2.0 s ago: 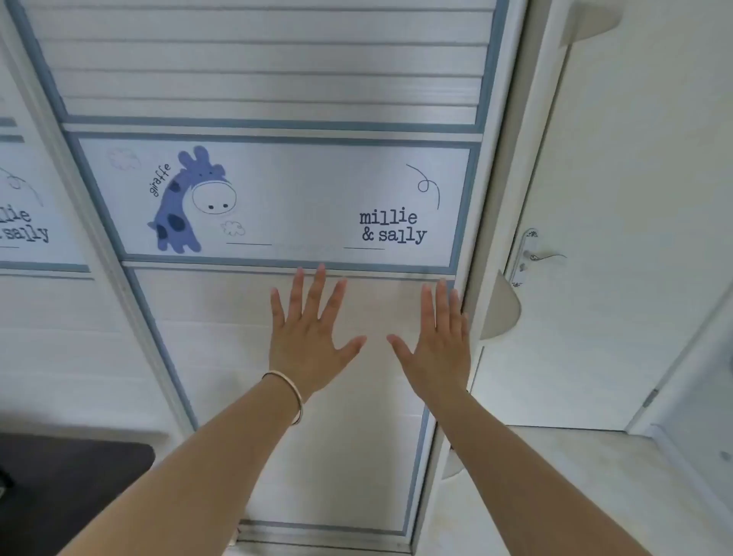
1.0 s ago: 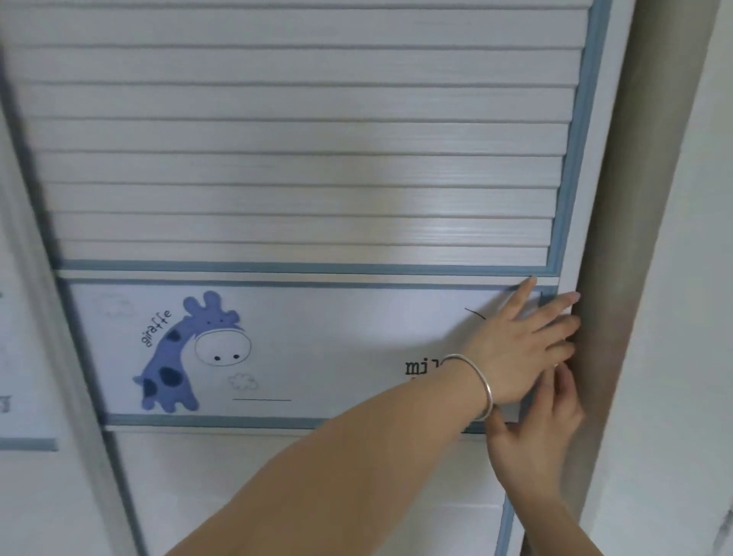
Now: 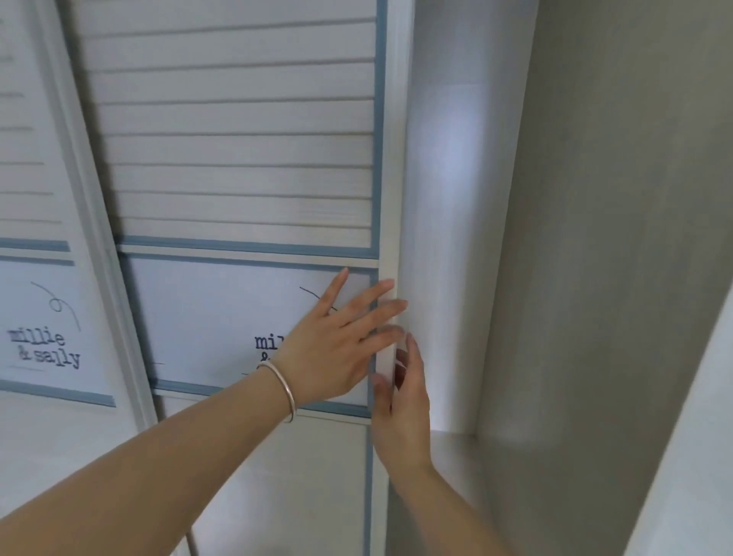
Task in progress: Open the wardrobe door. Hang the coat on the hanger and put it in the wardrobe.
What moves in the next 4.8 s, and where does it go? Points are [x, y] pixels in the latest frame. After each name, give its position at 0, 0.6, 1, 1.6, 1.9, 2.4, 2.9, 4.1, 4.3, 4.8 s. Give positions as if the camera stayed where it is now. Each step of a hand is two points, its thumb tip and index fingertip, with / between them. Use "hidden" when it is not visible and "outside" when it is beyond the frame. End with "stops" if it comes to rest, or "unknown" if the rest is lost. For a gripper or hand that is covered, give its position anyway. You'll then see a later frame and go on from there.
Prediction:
white sliding wardrobe door with giraffe print: [258, 281] [194, 265] [162, 261] [137, 268] [132, 272] [130, 306] hidden hidden hidden hidden
left hand: [370, 348]/[393, 323] [236, 363]/[259, 316] [165, 358]/[201, 307] [136, 342]/[156, 297] [141, 344]/[155, 300] [15, 415]/outside unknown
right hand: [375, 370]/[398, 327] [250, 362]/[257, 349] [194, 357]/[206, 345] [121, 376]/[172, 323] [103, 376]/[164, 324] [25, 436]/[65, 355] unknown

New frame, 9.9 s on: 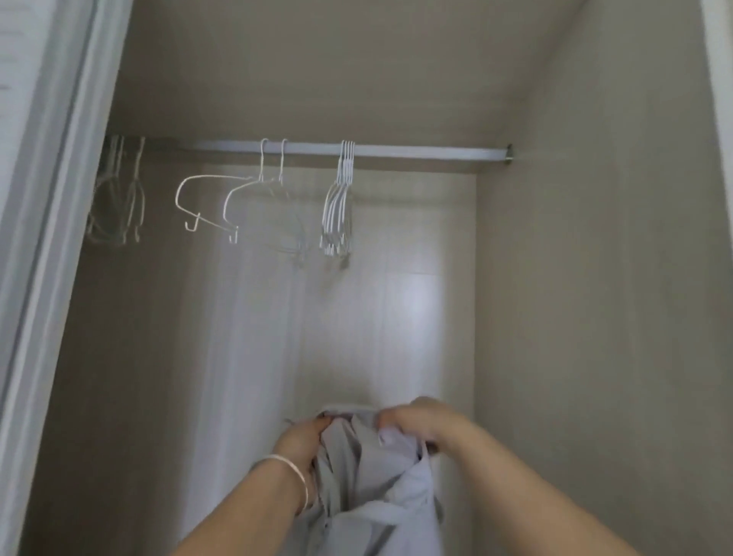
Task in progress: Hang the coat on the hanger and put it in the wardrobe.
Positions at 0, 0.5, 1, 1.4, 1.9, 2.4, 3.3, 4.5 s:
light beige hooded zip jacket: [366, 493] [305, 424] [296, 422] [278, 392] [285, 396] [308, 423] outside outside
white wire hanger: hidden hidden [356, 216] [373, 210] [399, 206] [475, 202] [343, 493] outside
left hand: [338, 420]/[356, 434] [303, 347]/[309, 359] [291, 348]/[299, 358] [277, 361]/[288, 367] [299, 376]/[284, 379] [307, 391]/[320, 397] [279, 453]/[288, 497] outside
right hand: [377, 423]/[393, 435] [342, 175]/[346, 196] [366, 207]/[352, 212] [399, 196]/[391, 207] [440, 206]/[435, 218] [489, 215]/[482, 224] outside outside

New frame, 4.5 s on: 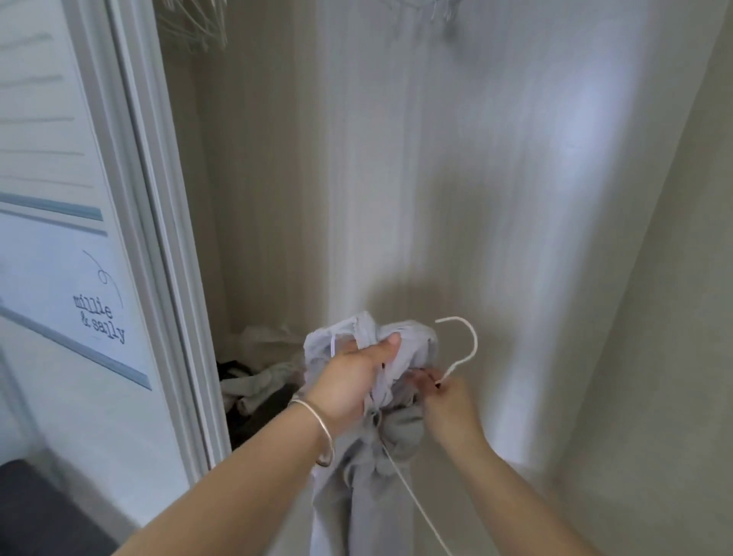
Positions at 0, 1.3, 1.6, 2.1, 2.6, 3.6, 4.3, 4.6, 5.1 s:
light beige hooded zip jacket: [366, 453] [401, 485] [384, 497] [388, 485] [407, 471] [406, 440] [431, 416] [449, 397] [457, 367]
white wire hanger: [418, 395] [463, 397] [422, 399] [381, 378] [378, 388] [402, 352] [472, 328] [487, 292] [567, 249]
left hand: [397, 334]/[409, 344] [442, 362]/[421, 373] [394, 375]/[377, 397] [339, 365]/[332, 381] [335, 386]/[328, 411] [380, 335]/[362, 350] [367, 247]/[373, 232] [378, 252]/[384, 243] [288, 242]/[288, 251]
right hand: [418, 372]/[411, 398] [459, 356]/[467, 365] [454, 461]/[461, 485] [472, 385]/[452, 394] [499, 370]/[494, 376] [435, 344]/[446, 312] [458, 305]/[461, 320] [475, 254]/[480, 270] [554, 202]/[564, 225]

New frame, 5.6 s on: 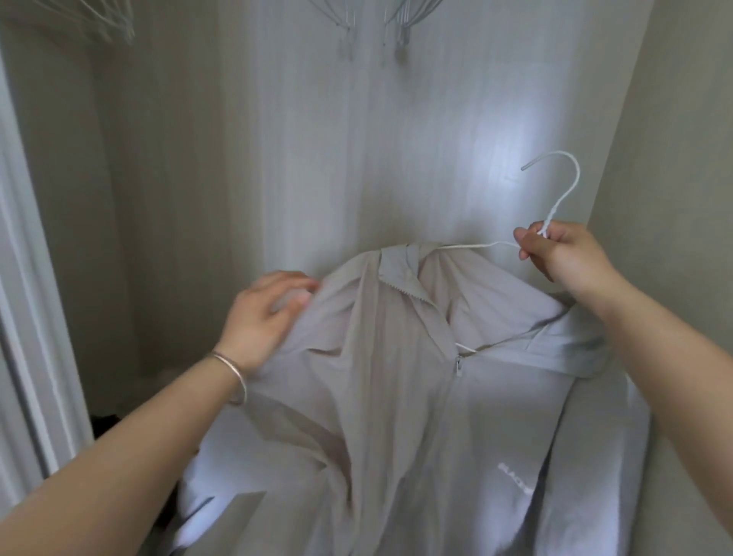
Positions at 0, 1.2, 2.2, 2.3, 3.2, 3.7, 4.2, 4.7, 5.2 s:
light beige hooded zip jacket: [424, 418] [422, 433] [426, 428] [420, 419] [675, 173] [694, 77] [653, 108] [577, 238] hidden
white wire hanger: [527, 281] [493, 281] [463, 286] [437, 271] outside outside outside hidden hidden
left hand: [317, 286]/[320, 281] [363, 228]/[360, 270] [383, 249]/[369, 271] [362, 241]/[359, 254] [599, 210]/[586, 200] [626, 109]/[594, 85] [550, 119]/[541, 96] [320, 273]/[330, 267] unknown
right hand: [513, 227]/[524, 255] [478, 232]/[490, 262] [454, 246]/[469, 260] [478, 260]/[483, 254] outside outside outside [394, 239]/[381, 223] unknown

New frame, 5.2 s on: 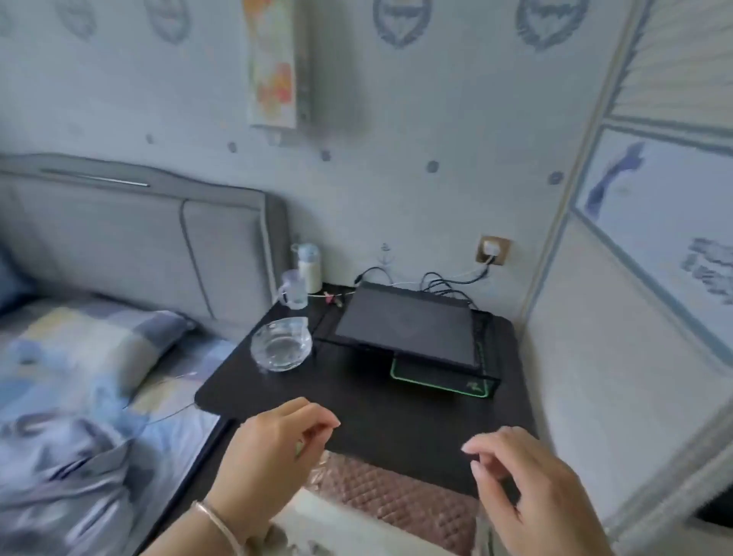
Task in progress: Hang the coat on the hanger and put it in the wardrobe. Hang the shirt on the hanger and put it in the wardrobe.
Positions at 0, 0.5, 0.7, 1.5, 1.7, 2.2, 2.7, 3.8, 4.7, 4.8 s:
grey jacket with black lining and ribbed trim: [63, 481] [63, 481] [63, 481] [63, 481] [35, 511] outside outside [4, 397] [696, 486] outside
left hand: [331, 432]/[337, 430] outside outside outside outside outside outside outside unknown
right hand: [480, 456]/[466, 451] outside outside outside outside outside outside outside unknown

